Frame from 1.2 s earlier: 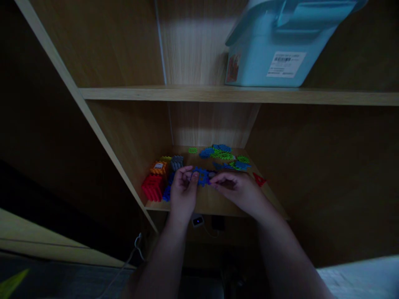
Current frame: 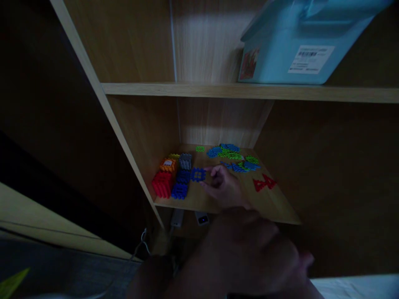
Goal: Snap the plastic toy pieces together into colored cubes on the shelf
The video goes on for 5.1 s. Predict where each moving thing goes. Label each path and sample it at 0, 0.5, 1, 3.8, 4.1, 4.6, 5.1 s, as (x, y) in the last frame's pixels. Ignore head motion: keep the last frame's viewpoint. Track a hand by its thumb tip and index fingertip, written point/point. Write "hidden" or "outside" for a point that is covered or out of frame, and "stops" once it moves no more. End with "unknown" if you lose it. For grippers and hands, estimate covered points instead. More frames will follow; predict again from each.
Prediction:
dark blue square tile: (198, 174) (185, 175) stops
purple tile stack with white label: (220, 176) (220, 176) (220, 176) (200, 165) stops
lime green square tile: (199, 149) (199, 149) (199, 149) (199, 149) (199, 149) (200, 149) (222, 152)
left hand: (304, 260)/(281, 263) (317, 286)/(289, 285) (312, 280)/(288, 286) (312, 261)/(290, 266) (297, 251)/(280, 251) (295, 253)/(278, 254) (294, 251)/(283, 252)
right hand: (201, 183)/(212, 177) (188, 178)/(194, 170) (187, 179)/(192, 171) (200, 172)/(204, 158) (208, 164)/(210, 155) (203, 158)/(196, 151) (225, 156)/(220, 153)

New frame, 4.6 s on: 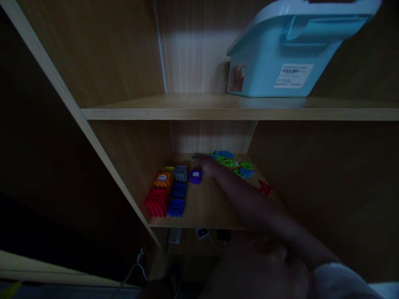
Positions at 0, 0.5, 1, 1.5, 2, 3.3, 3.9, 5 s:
lime green square tile: (195, 159) (217, 161) stops
red triangle tile: (262, 191) (258, 192) (253, 193) (240, 196) (237, 178) hidden hidden hidden
red triangle tile: (266, 187) (261, 189) (256, 190) (243, 193) (242, 176) hidden hidden hidden
light blue square tile: hidden hidden hidden hidden hidden (232, 171) (217, 195) (215, 193)
left hand: (301, 272)/(285, 274) (301, 270)/(289, 271) (243, 226)/(240, 235) (226, 210)/(227, 210) (225, 209)/(226, 210) (224, 215)/(227, 219) (229, 214)/(224, 198) (220, 208)/(221, 200)
right hand: (198, 167)/(191, 160) (220, 165)/(215, 162) (249, 195)/(251, 188) (238, 202)/(231, 198) (238, 180)/(232, 179) (238, 179)/(231, 173) (232, 176)/(230, 180) (228, 170)/(228, 166)

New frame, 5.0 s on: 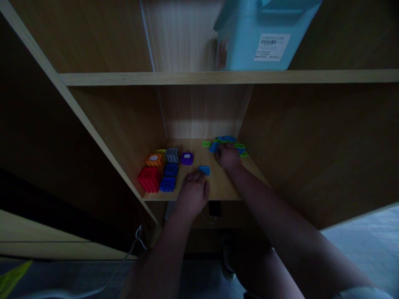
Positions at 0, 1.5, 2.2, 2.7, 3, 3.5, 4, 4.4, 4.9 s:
light blue square tile: (214, 147) (213, 147) (208, 163) (206, 161) (203, 166) stops
left hand: (208, 184)/(209, 177) (207, 184)/(208, 177) (206, 182)/(207, 181) (202, 179)/(204, 181) (198, 177)/(201, 179) stops
right hand: (218, 152)/(218, 149) (219, 148)/(217, 149) (211, 167)/(210, 164) (209, 166)/(219, 162) (205, 172)/(216, 166) (206, 175)/(214, 168) (206, 174)/(213, 169) (206, 173)/(213, 168) (213, 158)/(212, 159)

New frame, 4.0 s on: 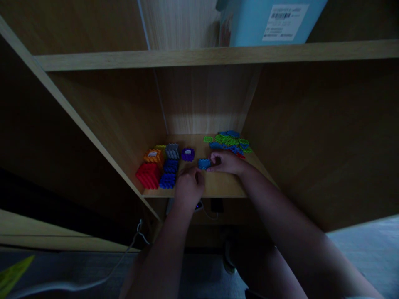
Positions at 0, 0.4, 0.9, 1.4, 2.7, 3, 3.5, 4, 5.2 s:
light blue square tile: hidden hidden (214, 146) (211, 149) (204, 160) stops
light blue square tile: hidden hidden hidden hidden (214, 145) (214, 145) (214, 145) (214, 145) (210, 153)
right hand: (207, 170)/(215, 165) (207, 169)/(214, 164) (215, 154)/(214, 155) (212, 154)/(208, 155) (209, 165)/(213, 158) (208, 167)/(213, 160) (208, 168)/(212, 161) (208, 169)/(212, 162) (213, 156)/(213, 155)

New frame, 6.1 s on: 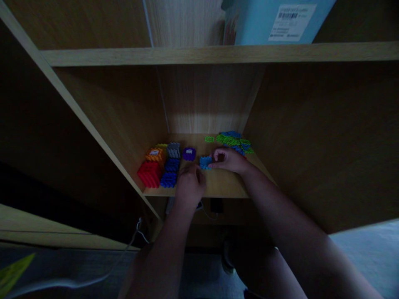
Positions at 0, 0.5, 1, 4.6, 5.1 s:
right hand: (209, 167)/(218, 161) (208, 168)/(216, 164) (207, 167)/(216, 163) (222, 135)/(221, 131) (226, 131)/(221, 128)

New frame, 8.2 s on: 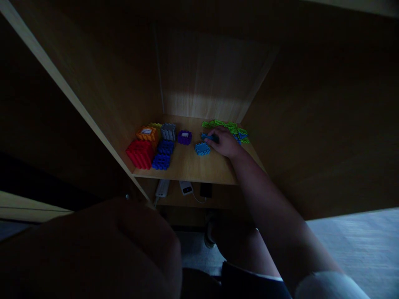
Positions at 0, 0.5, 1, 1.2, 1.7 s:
light blue square tile: (209, 138) (204, 145) (203, 146) stops
right hand: (206, 140)/(208, 137) (204, 158)/(200, 142) stops

